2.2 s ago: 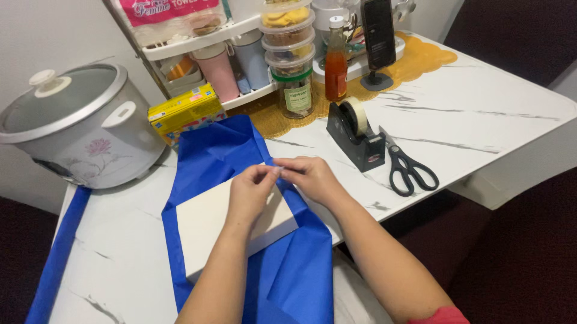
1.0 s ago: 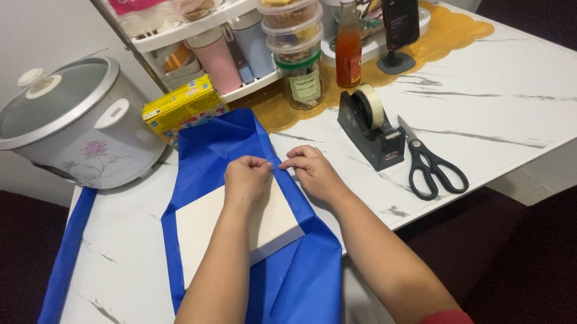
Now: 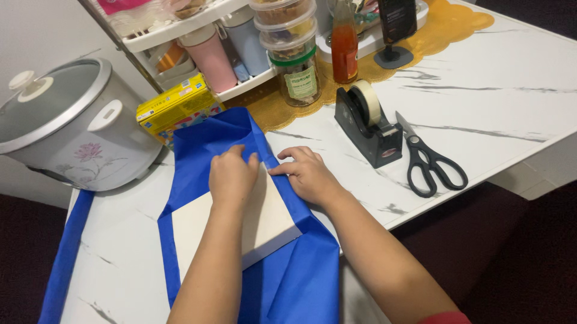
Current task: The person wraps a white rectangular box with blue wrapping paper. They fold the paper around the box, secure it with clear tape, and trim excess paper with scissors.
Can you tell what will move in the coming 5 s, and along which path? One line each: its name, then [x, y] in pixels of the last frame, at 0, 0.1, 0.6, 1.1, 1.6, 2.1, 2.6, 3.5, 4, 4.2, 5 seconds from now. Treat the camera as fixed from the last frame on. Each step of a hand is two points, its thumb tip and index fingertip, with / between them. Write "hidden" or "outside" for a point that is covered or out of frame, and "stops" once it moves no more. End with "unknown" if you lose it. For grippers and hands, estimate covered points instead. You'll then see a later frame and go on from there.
blue wrapping paper sheet: [257, 248] [257, 248] [257, 249] [257, 249] [266, 238] [283, 220] [285, 219] [290, 219] stops
left hand: [256, 154]/[243, 147] [266, 162]/[246, 150] [250, 157]/[231, 141] outside outside/[152, 308] [185, 317]/[184, 293] [194, 310]/[189, 290] [197, 309]/[185, 285] [193, 298]/[194, 286] [199, 284]/[187, 281] [199, 288]/[163, 260]
right hand: [292, 174]/[273, 173] [291, 175]/[273, 173] [299, 168]/[277, 153] [324, 271]/[306, 258] [199, 321]/[188, 305] [194, 299]/[205, 288] [207, 286]/[216, 278] [210, 291]/[203, 292] [222, 292]/[205, 287] [218, 283]/[220, 277] [214, 281]/[227, 276]

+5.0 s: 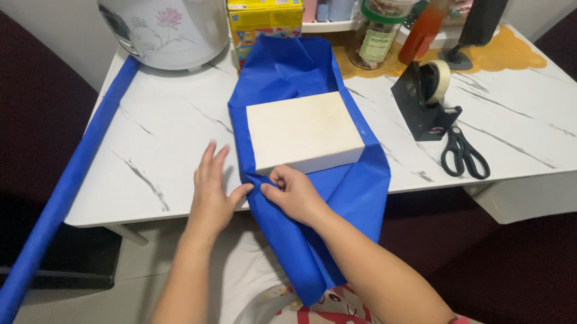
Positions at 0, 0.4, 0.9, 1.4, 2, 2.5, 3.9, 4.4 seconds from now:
left hand: [251, 188]/[229, 151] [261, 192]/[263, 160] [261, 188]/[262, 161] [260, 193]/[262, 158] [260, 190]/[265, 160] [258, 174]/[272, 144] [254, 181]/[241, 166] [263, 216]/[266, 192]
right hand: [261, 189]/[273, 189] [276, 199]/[285, 193] [280, 193]/[288, 176] [280, 196]/[287, 197] [262, 188]/[272, 197] [275, 203]/[273, 188] [279, 181]/[262, 182] [276, 182]/[264, 180]

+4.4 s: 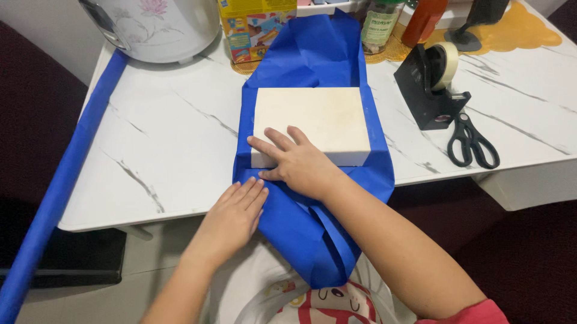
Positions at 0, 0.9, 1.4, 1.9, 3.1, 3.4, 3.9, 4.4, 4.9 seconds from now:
left hand: [262, 215]/[264, 190] [267, 211]/[295, 192] [266, 215]/[303, 203] [269, 216]/[298, 199] [310, 227]/[303, 182] [287, 221]/[293, 192] [260, 196]/[246, 173] [238, 157]/[231, 170] [273, 248]/[284, 188]
right hand: [275, 179]/[262, 177] [341, 197]/[330, 170] [326, 207]/[323, 197] [317, 238]/[321, 219] [330, 213]/[326, 190] [317, 207]/[311, 186] [319, 212]/[295, 197] stops

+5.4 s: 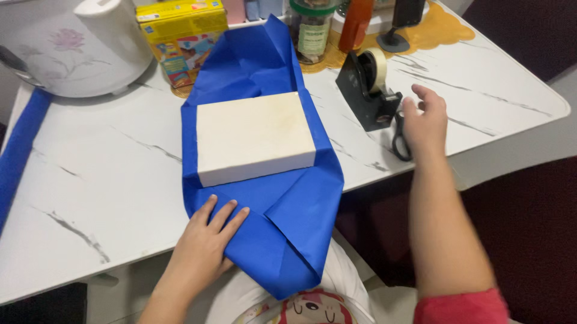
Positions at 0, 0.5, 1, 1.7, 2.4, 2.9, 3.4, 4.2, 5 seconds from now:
piece of clear tape: hidden hidden [393, 97] [397, 109] [225, 215] [233, 219] [235, 208] [236, 203] [213, 200]
left hand: [237, 256]/[249, 207] [232, 253]/[241, 212] [226, 251]/[239, 210] [228, 252]/[237, 211] [225, 218]/[227, 198] [239, 213]/[238, 210] [234, 207]/[234, 205] [218, 215]/[190, 178] [217, 220]/[192, 177]
right hand: [407, 97]/[416, 84] [396, 84]/[391, 94] [401, 95]/[397, 96] [400, 113]/[404, 114] [246, 212]/[244, 208] [246, 220]/[250, 212] [257, 201]/[249, 189] [247, 197]/[249, 196] [227, 193]/[239, 188]

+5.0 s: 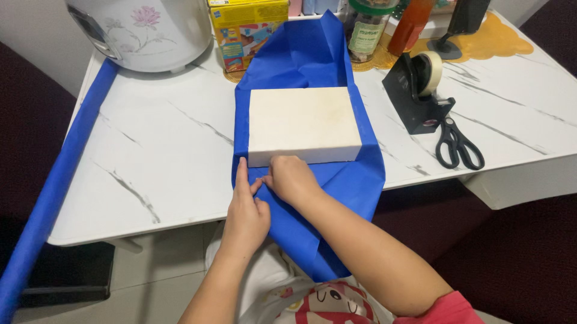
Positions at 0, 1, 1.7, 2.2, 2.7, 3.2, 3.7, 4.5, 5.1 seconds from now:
white rectangular box: [302, 123] [302, 123] [302, 125] [298, 126] [292, 130] [296, 129] [296, 129] [284, 130] [280, 133]
blue wrapping paper sheet: [308, 165] [304, 168] [305, 166] [298, 167] [294, 171] [295, 171] [291, 169] [276, 172] [268, 174]
piece of clear tape: [262, 181] [302, 173] stops
left hand: [255, 203]/[238, 159] [271, 231]/[290, 215] [245, 207]/[264, 188] [235, 215]/[259, 193] [231, 206]/[247, 190] [338, 204]/[344, 187] [356, 218]/[342, 184] [346, 212]/[326, 192] [321, 220]/[311, 204]
right hand: [265, 180]/[276, 176] [353, 228]/[339, 217] [379, 188]/[370, 168] [376, 181]/[370, 157] [371, 188]/[363, 170] [374, 187]/[370, 175] [367, 199]/[357, 179] [352, 200]/[338, 185] [331, 200]/[330, 189]

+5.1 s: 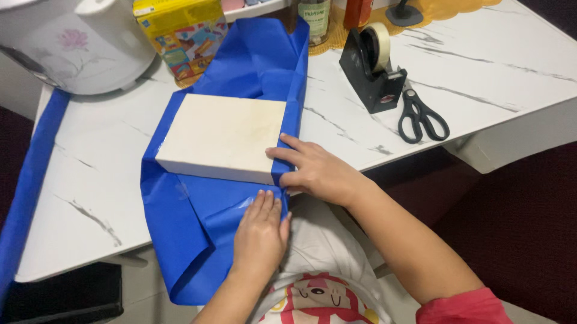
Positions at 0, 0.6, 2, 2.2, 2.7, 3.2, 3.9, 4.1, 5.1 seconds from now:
white rectangular box: [223, 136] [226, 134] [214, 139] [213, 142] [216, 139] [213, 140] [215, 134] [212, 133] [209, 127]
blue wrapping paper sheet: [223, 178] [224, 177] [213, 180] [214, 182] [216, 180] [213, 179] [212, 174] [209, 173] [208, 163]
left hand: [287, 215]/[276, 201] [281, 199]/[271, 206] [266, 214]/[252, 192] [266, 205]/[257, 205] [264, 201]/[251, 201] [261, 199]/[250, 198] [253, 205]/[236, 193] [243, 201]/[229, 193] [222, 199]/[208, 204]
right hand: [291, 196]/[287, 184] [284, 192]/[287, 179] [275, 196]/[271, 187] [273, 200]/[272, 190] [266, 196]/[267, 186] [265, 197]/[253, 173] [265, 196]/[248, 167] [264, 192]/[247, 165] [248, 190]/[239, 161]

